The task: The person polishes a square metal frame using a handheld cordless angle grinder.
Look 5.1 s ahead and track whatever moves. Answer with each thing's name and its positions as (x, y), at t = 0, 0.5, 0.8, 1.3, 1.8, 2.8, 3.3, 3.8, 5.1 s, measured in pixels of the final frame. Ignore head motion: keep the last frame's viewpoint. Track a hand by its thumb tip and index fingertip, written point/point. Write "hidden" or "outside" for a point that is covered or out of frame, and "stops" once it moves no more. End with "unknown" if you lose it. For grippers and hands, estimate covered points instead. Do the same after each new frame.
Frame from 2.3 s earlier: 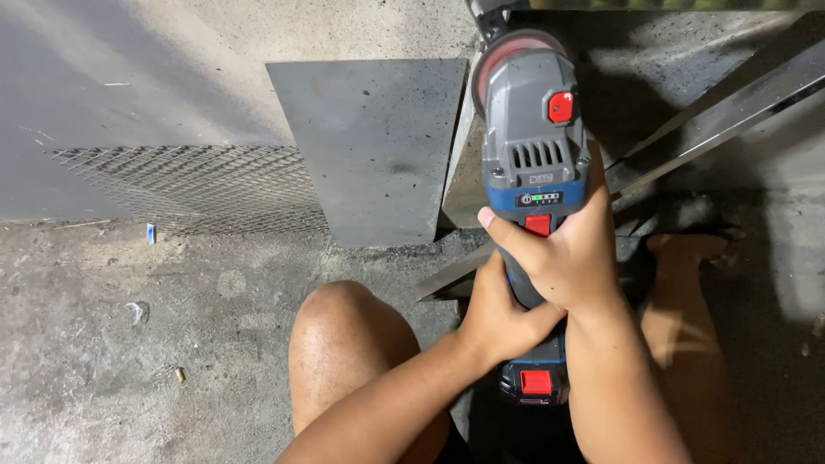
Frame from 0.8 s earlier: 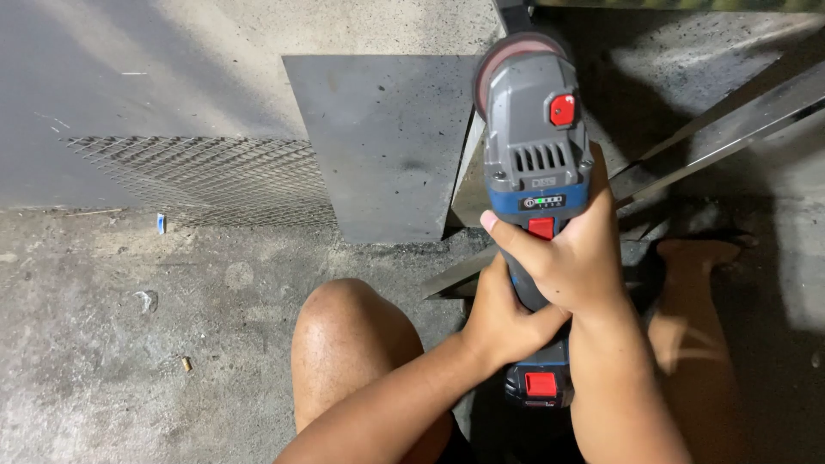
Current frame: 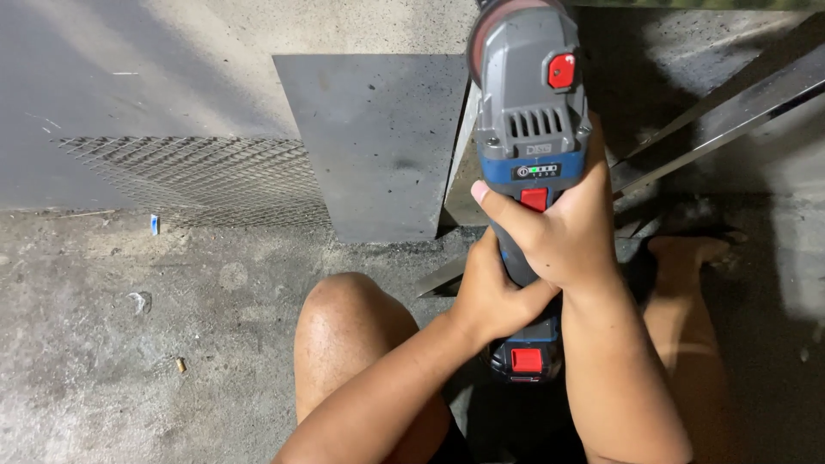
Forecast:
blue and gray cordless angle grinder: (535, 171) (550, 199) (556, 208) (543, 180) (536, 184) (554, 202) (524, 179) (533, 198) (533, 173)
left hand: (557, 274)/(539, 238) (567, 295)/(550, 254) (572, 306)/(556, 264) (569, 279)/(551, 240) (559, 282)/(539, 243) (572, 298)/(553, 263) (559, 278)/(541, 241) (562, 296)/(543, 259) (552, 276)/(535, 237)
right hand: (489, 190)/(532, 113) (505, 212)/(544, 143) (511, 223)/(548, 158) (499, 198)/(542, 114) (487, 203)/(530, 125) (509, 218)/(552, 141) (480, 201)/(525, 115) (487, 218)/(527, 148) (485, 192)/(523, 122)

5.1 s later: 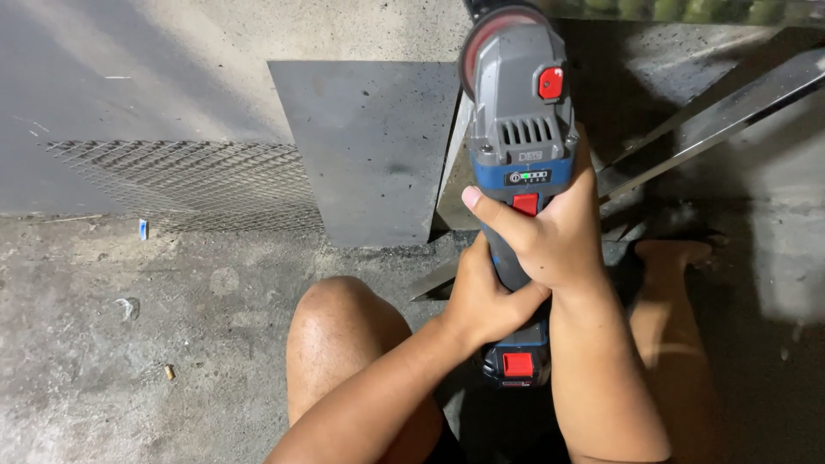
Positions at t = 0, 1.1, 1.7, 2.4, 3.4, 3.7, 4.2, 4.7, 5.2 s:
blue and gray cordless angle grinder: (526, 178) (552, 210) (525, 185) (531, 184) (554, 217) (546, 201) (519, 178) (522, 193) (538, 211)
left hand: (546, 278)/(529, 241) (565, 306)/(551, 263) (552, 280)/(535, 242) (553, 280)/(532, 243) (568, 312)/(553, 270) (567, 296)/(549, 259) (550, 276)/(532, 237) (547, 289)/(529, 250) (558, 307)/(542, 266)
right hand: (480, 196)/(516, 129) (510, 224)/(544, 166) (483, 202)/(527, 119) (483, 199)/(528, 124) (512, 229)/(545, 167) (502, 215)/(544, 141) (476, 199)/(521, 110) (477, 211)/(515, 136) (499, 228)/(536, 166)

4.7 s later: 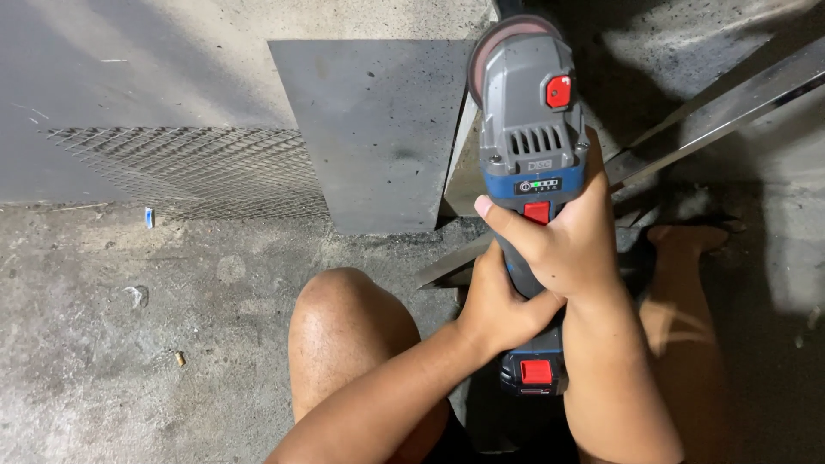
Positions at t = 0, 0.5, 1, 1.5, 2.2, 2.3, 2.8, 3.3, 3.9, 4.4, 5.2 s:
blue and gray cordless angle grinder: (538, 187) (552, 206) (544, 202) (548, 199) (545, 189) (544, 189) (564, 212) (551, 198) (543, 189) (559, 195) (544, 183)
left hand: (561, 286)/(542, 245) (571, 304)/(555, 262) (571, 297)/(552, 258) (571, 293)/(554, 252) (568, 287)/(548, 254) (567, 287)/(547, 250) (579, 308)/(564, 262) (571, 295)/(554, 256) (570, 285)/(551, 244) (576, 295)/(560, 254) (567, 282)/(547, 240)
right hand: (491, 205)/(532, 127) (513, 223)/(552, 159) (504, 219)/(548, 150) (506, 216)/(551, 142) (504, 209)/(547, 137) (503, 209)/(547, 135) (523, 228)/(559, 167) (508, 217)/(549, 148) (499, 207)/(540, 134) (514, 214)/(546, 149) (497, 203)/(534, 128)

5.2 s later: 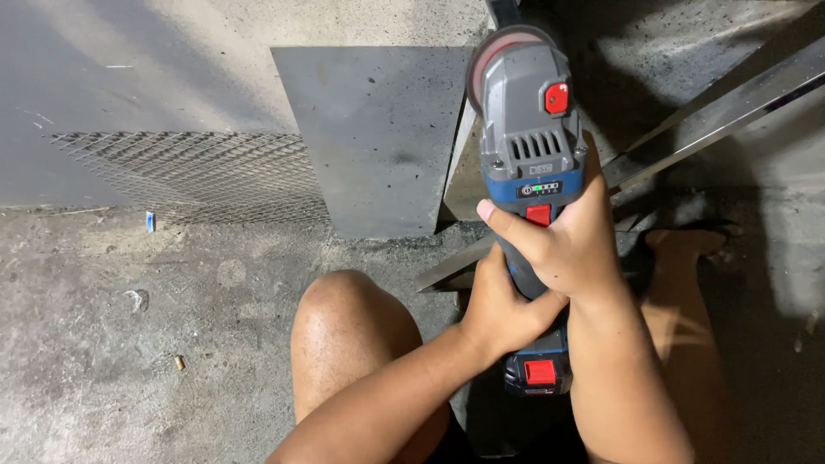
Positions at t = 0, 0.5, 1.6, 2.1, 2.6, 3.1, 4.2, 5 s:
blue and gray cordless angle grinder: (538, 189) (558, 214) (557, 186) (552, 180) (550, 169) (546, 198) (537, 184) (560, 211)
left hand: (562, 288)/(542, 246) (572, 310)/(558, 269) (576, 285)/(554, 244) (573, 279)/(550, 241) (573, 269)/(550, 229) (566, 292)/(544, 252) (562, 284)/(541, 240) (569, 309)/(553, 269)
right hand: (491, 209)/(527, 136) (515, 229)/(536, 179) (508, 202)/(550, 124) (503, 198)/(543, 118) (503, 190)/(545, 104) (499, 215)/(537, 135) (493, 203)/(533, 121) (516, 225)/(546, 164)

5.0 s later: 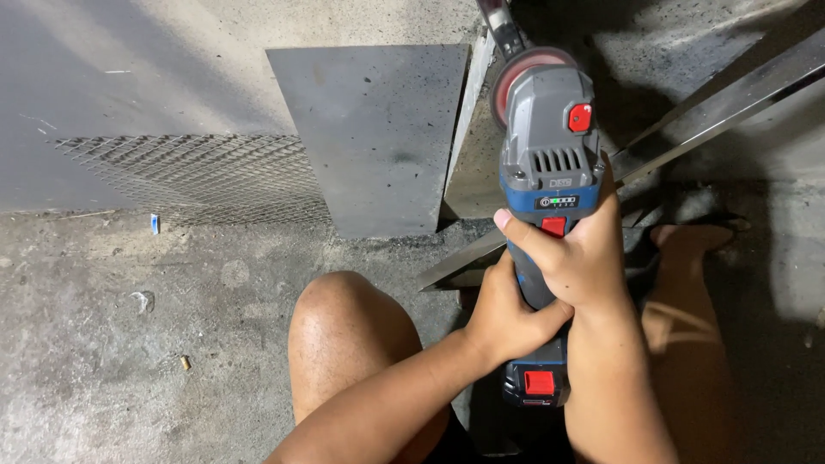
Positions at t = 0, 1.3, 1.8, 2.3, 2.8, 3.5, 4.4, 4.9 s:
blue and gray cordless angle grinder: (554, 202) (531, 184) (544, 207) (541, 187) (517, 167) (522, 196) (556, 224) (632, 265)
left hand: (566, 302)/(550, 262) (553, 280)/(531, 243) (561, 302)/(545, 260) (559, 283)/(539, 243) (547, 267)/(528, 229) (547, 289)/(529, 253) (567, 312)/(543, 289) (577, 352)/(555, 313)
right hand: (511, 218)/(539, 156) (482, 200)/(522, 122) (502, 222)/(539, 152) (495, 205)/(535, 132) (473, 188)/(512, 96) (477, 212)/(516, 136) (502, 231)/(540, 190) (579, 253)/(609, 238)

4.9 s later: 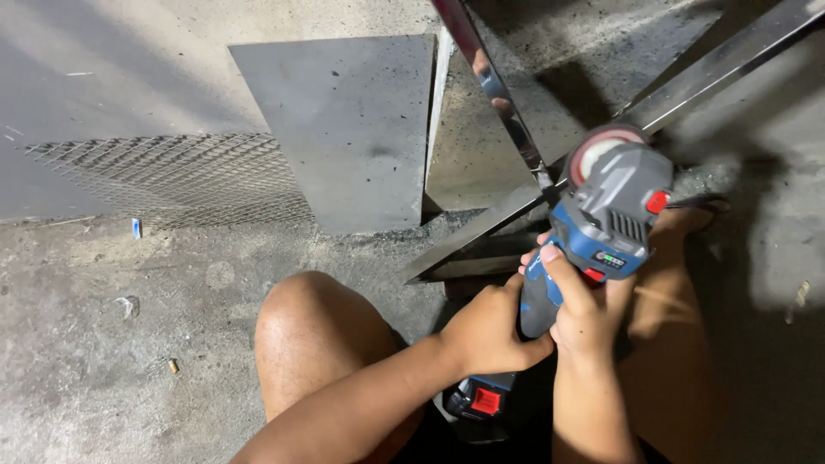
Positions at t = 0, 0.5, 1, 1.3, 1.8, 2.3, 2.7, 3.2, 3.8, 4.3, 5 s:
blue and gray cordless angle grinder: (596, 253) (624, 251) (633, 170) (621, 153) (609, 122) (605, 130) (640, 138) (562, 137) (596, 143) (606, 146) (602, 134)
left hand: (547, 341)/(527, 303) (572, 339)/(548, 296) (596, 277)/(558, 225) (584, 263)/(547, 210) (585, 237)/(563, 195) (588, 231)/(568, 187) (607, 238)/(586, 193) (565, 234)/(545, 190) (577, 239)/(560, 194) (587, 240)/(569, 196) (584, 234)/(568, 188)
right hand: (543, 244)/(572, 227) (577, 240)/(602, 230) (548, 176)/(609, 137) (562, 159)/(600, 116) (554, 125)/(615, 67) (552, 134)/(590, 86) (583, 135)/(633, 87) (505, 152)/(560, 43) (542, 143)/(607, 80) (555, 149)/(610, 89) (548, 140)/(605, 88)

